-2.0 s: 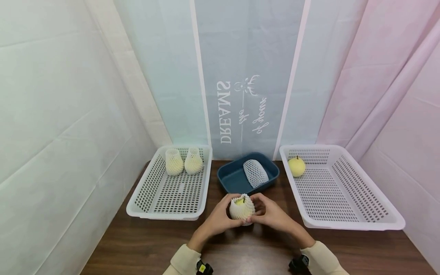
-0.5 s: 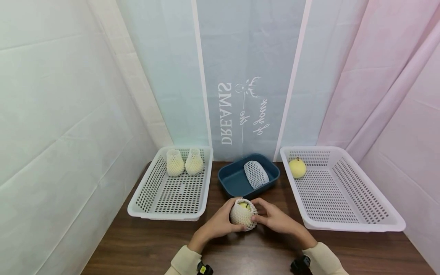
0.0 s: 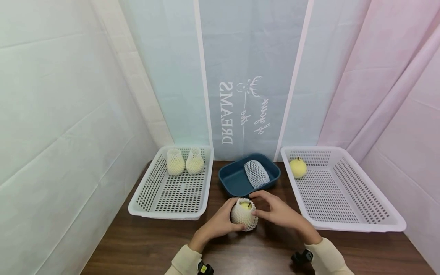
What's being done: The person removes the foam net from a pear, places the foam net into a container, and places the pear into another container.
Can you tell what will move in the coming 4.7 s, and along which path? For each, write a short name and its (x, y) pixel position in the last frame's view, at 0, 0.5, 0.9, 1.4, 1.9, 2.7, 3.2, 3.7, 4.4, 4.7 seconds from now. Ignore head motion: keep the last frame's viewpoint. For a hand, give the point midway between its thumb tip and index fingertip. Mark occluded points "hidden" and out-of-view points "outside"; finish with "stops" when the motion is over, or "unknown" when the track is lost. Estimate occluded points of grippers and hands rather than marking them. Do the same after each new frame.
right hand: (254, 206) (247, 204) (246, 208) (249, 211) (250, 213) stops

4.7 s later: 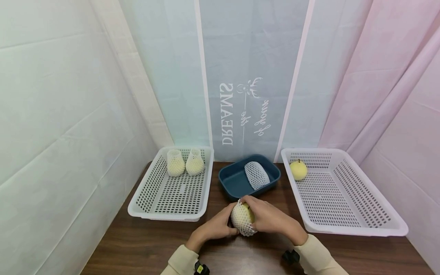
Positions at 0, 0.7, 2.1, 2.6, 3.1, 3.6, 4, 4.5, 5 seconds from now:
yellow pear: (244, 216) (245, 212) (246, 207) (247, 206) (248, 203) (248, 201) (248, 199) (249, 196) (250, 194)
white foam net: (242, 219) (243, 216) (242, 212) stops
right hand: (247, 217) (250, 213) (249, 208) (249, 208) (249, 206) (249, 204) (249, 201) (250, 198) (251, 195)

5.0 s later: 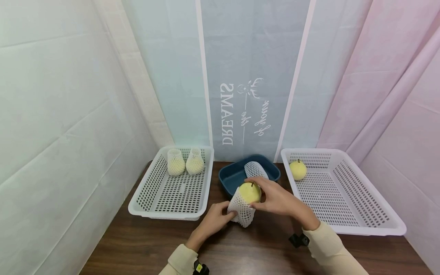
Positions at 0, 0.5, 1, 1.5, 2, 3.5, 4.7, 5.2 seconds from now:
yellow pear: (250, 193) (253, 189) (256, 185) (260, 181) (264, 178) (276, 168) (285, 165) (290, 164)
white foam net: (241, 209) (241, 207) (241, 205) (242, 203) (241, 200) (242, 191) (243, 180) (244, 176)
left hand: (242, 212) (240, 211) (240, 209) (240, 208) (239, 205) (241, 197) (243, 190) (244, 184)
right hand: (251, 195) (254, 191) (257, 187) (262, 181) (265, 178) (277, 168) (288, 164) (292, 163)

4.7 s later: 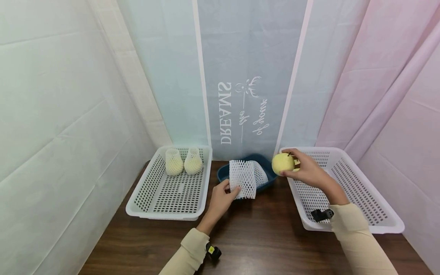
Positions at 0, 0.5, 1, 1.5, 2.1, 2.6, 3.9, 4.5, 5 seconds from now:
yellow pear: (283, 164) (288, 163) (294, 162) (298, 160) (302, 158) (307, 158) (312, 162) (313, 167) (313, 170)
white foam net: (242, 180) (242, 175) (244, 173) (243, 170) (244, 171) (243, 173) stops
left hand: (242, 189) (243, 184) (244, 181) (244, 178) (242, 173) (246, 178) (246, 186) (249, 188) (252, 188)
right hand: (286, 163) (291, 161) (297, 160) (302, 158) (308, 156) (313, 155) (319, 160) (320, 165) (319, 169)

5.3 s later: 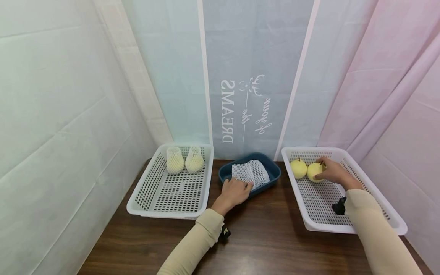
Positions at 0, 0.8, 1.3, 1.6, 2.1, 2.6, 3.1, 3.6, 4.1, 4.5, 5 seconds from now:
left hand: (253, 191) (253, 191) (254, 189) (254, 188) (255, 186) (257, 183) (257, 182) (257, 181) (254, 178) (251, 175) (248, 171)
right hand: (322, 171) (323, 171) (323, 168) (323, 165) (318, 163) (310, 161) (300, 163) (288, 166) (278, 170) (271, 174) (258, 179)

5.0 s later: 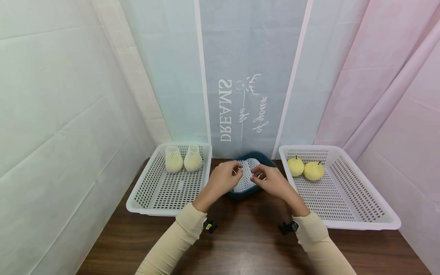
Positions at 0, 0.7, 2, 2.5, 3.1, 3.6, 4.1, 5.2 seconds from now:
left hand: (245, 170) (237, 163) (223, 153) (216, 150) (205, 149) (198, 146) (194, 146) (195, 157)
right hand: (255, 177) (238, 178) (220, 177) (217, 175) (214, 174) (212, 174) stops

